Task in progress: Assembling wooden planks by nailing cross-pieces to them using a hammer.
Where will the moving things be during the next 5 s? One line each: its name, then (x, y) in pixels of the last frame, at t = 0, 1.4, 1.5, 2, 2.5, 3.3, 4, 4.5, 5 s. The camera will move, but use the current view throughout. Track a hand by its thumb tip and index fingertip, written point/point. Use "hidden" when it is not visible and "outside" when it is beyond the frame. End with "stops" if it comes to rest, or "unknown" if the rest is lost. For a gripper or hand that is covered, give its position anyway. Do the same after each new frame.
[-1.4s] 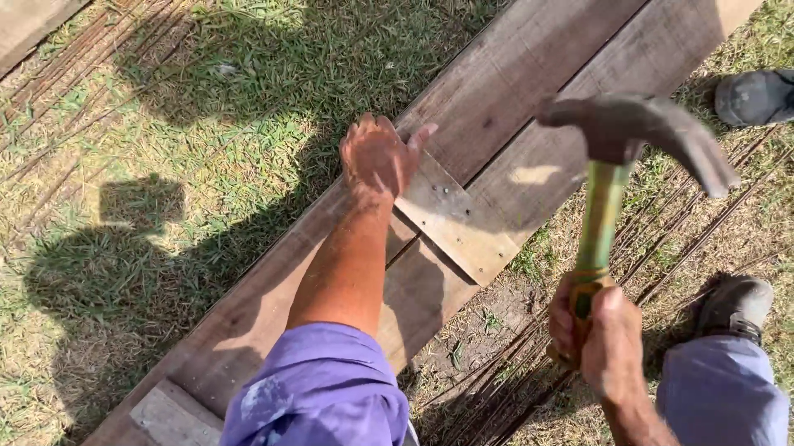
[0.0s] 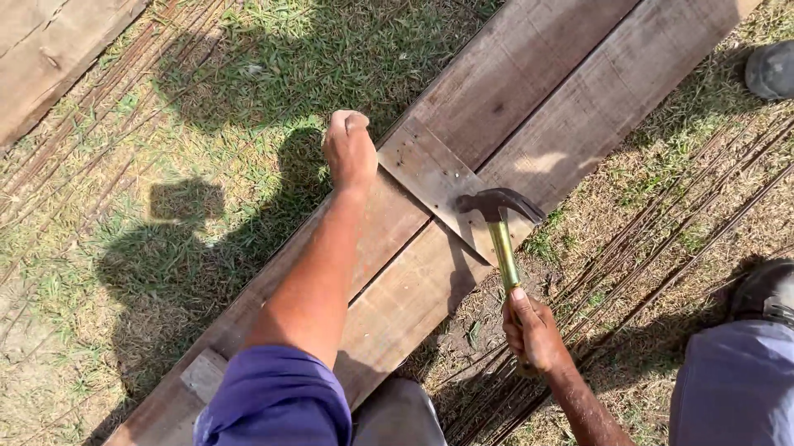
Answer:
claw hammer with green-yellow handle: (505, 258) (513, 251) (513, 252) (510, 254) (455, 201) (595, 245) (510, 191) (476, 169) (479, 172)
small metal nail: hidden (374, 165) (376, 166) (392, 151) (396, 153) (402, 156) stops
left hand: (354, 124)/(366, 120) (395, 153)/(394, 153) (397, 153)/(396, 153) (402, 154)/(399, 155) (401, 155)/(400, 157) (453, 216)/(439, 222) (544, 255)/(526, 253) (514, 215)/(507, 226) (514, 217)/(527, 215)
right hand: (518, 295)/(507, 325) (530, 288)/(518, 317) (529, 290)/(518, 317) (524, 299)/(513, 317) (482, 256)/(488, 247) (610, 274)/(593, 296) (549, 245)/(558, 279) (508, 212)/(517, 207) (522, 220)/(521, 216)

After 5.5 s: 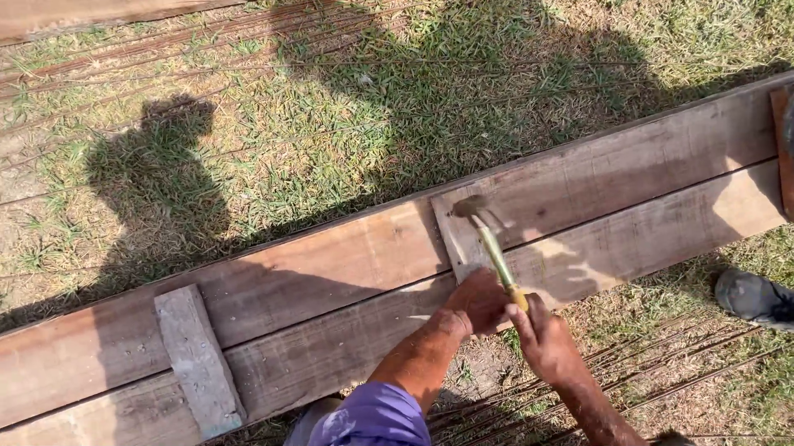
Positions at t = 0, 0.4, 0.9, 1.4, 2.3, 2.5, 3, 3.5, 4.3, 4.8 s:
claw hammer with green-yellow handle: (498, 260) (742, 353) (751, 312) (614, 208) (557, 365) (530, 427) (497, 440) outside (505, 426) (509, 433)
small metal nail: hidden hidden hidden hidden hidden hidden outside outside (478, 278) (478, 288)
left hand: (506, 304)/(499, 314) (514, 317)/(499, 308) (515, 319)/(501, 308) (517, 317)/(501, 313) (490, 292)/(487, 305) (462, 302)/(468, 310) outside outside (473, 280)/(467, 283) (466, 285)/(473, 279)
right hand: (512, 310)/(514, 320) (785, 390)/(707, 343) (786, 341)/(729, 278) (622, 302)/(580, 283) (546, 414)/(547, 436) outside outside outside outside outside

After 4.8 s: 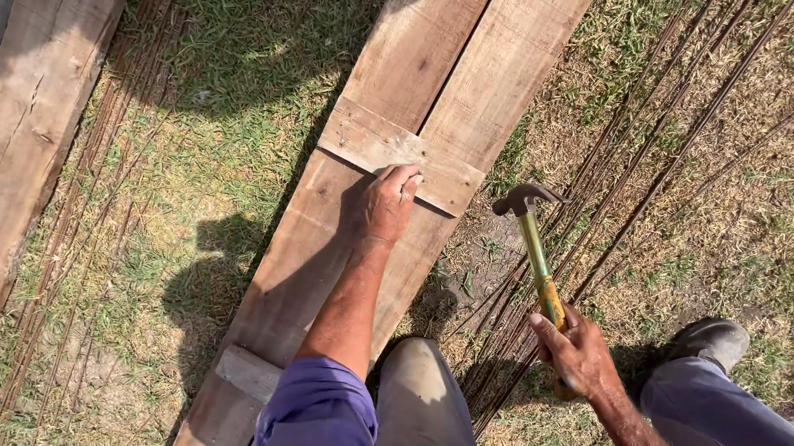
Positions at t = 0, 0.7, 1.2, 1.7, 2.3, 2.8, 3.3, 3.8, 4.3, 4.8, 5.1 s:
claw hammer with green-yellow handle: (540, 270) (508, 245) (502, 255) (534, 241) (579, 224) (534, 211) (503, 219) (480, 229) (462, 241) (528, 245) (481, 215)
left hand: (416, 179)/(419, 168) (417, 185)/(420, 169) (357, 207)/(354, 201) (313, 321)/(276, 306) (322, 320)/(280, 303) (331, 324)/(281, 306) stops
right hand: (533, 316)/(544, 335) (501, 301)/(497, 311) (504, 306)/(506, 311) (522, 302)/(513, 300) (554, 309)/(526, 302) (536, 277)/(510, 283) (507, 271)/(491, 285) (490, 267)/(483, 293) (471, 273)/(468, 295) (494, 295)/(475, 300) (500, 282)/(482, 295)

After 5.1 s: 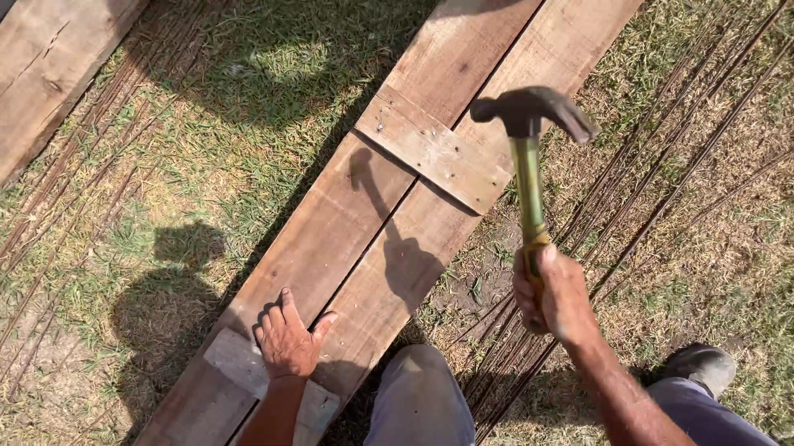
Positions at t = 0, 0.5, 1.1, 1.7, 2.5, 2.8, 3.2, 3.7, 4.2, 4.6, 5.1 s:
claw hammer with green-yellow handle: (530, 198) (492, 248) (515, 291) (527, 297) (550, 274) (552, 257) (549, 236) (571, 223) (542, 236) (614, 221) (580, 223)
small metal nail: hidden hidden hidden (368, 243) (492, 168) (498, 168) (497, 169) (504, 167) (501, 175) (498, 181) (498, 181)
left hand: (335, 318)/(285, 293) (334, 322)/(283, 296) (308, 294)/(314, 285) (356, 247)/(356, 251) (493, 172)/(492, 169) (502, 170)/(500, 167) (494, 169)/(497, 169) (491, 179)/(496, 178) (498, 183)/(494, 171) (471, 139)/(453, 135) (475, 140)/(460, 134)
right hand: (549, 262)/(519, 282) (499, 287)/(491, 309) (528, 335)/(518, 329) (530, 339)/(528, 332) (542, 324)/(542, 332) (562, 299)/(543, 316) (564, 285)/(544, 300) (576, 274)/(560, 284) (563, 289)/(548, 303) (631, 277)/(597, 289) (589, 272)/(568, 286)

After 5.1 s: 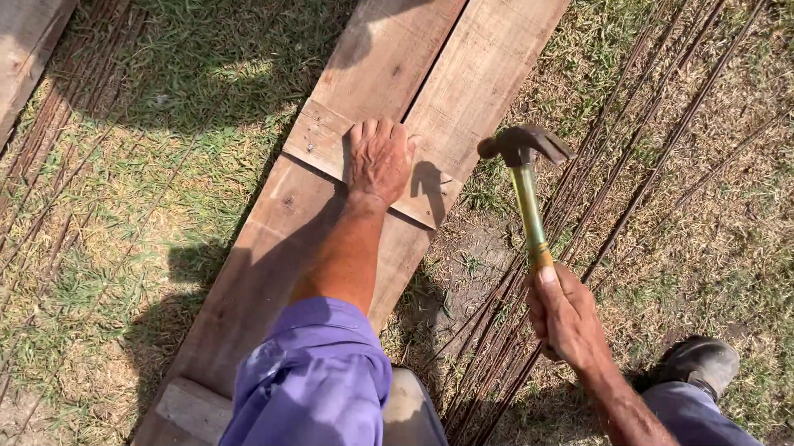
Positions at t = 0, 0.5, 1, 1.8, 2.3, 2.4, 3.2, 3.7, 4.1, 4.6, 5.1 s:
claw hammer with green-yellow handle: (532, 223) (501, 237) (493, 245) (699, 184) (486, 253) (490, 253) (486, 252) (546, 240) (517, 228) (487, 246) (444, 252)
left hand: (416, 142)/(399, 137) (410, 144)/(399, 143) (412, 141)/(401, 138) (409, 140)/(397, 136) (409, 142)/(397, 140) (393, 154)/(370, 122) (379, 195)/(318, 140) (378, 189)/(319, 140) (374, 193)/(322, 143) (377, 192)/(320, 138) (348, 196)/(322, 143)
right hand: (545, 278)/(527, 293) (520, 285)/(511, 305) (504, 287)/(502, 308) (660, 263)/(589, 284) (501, 296)/(495, 318) (504, 294)/(500, 314) (497, 291)/(491, 317) (524, 285)/(507, 302) (529, 275)/(507, 300) (499, 291)/(490, 310) (456, 294)/(454, 302)

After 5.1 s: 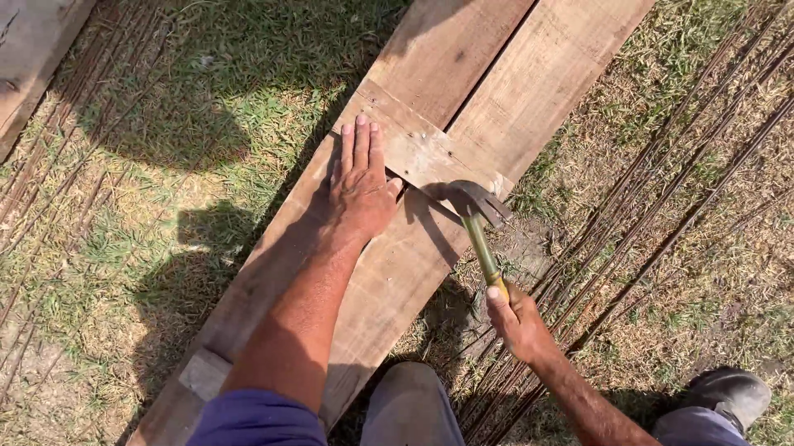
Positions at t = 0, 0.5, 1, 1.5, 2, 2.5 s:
claw hammer with green-yellow handle: (484, 254) (743, 265) (568, 140) (480, 209) (482, 213) (435, 194)
left hand: (392, 184)/(374, 126) (389, 185)/(371, 124) (394, 193)/(374, 126) (394, 202)/(373, 133) (391, 282)/(337, 217) (377, 279)/(335, 214)
right hand: (493, 299)/(487, 306) (722, 294)/(628, 236) (582, 218)/(529, 234) (502, 251)/(496, 280) (503, 260)/(497, 259) (465, 246)/(465, 236)

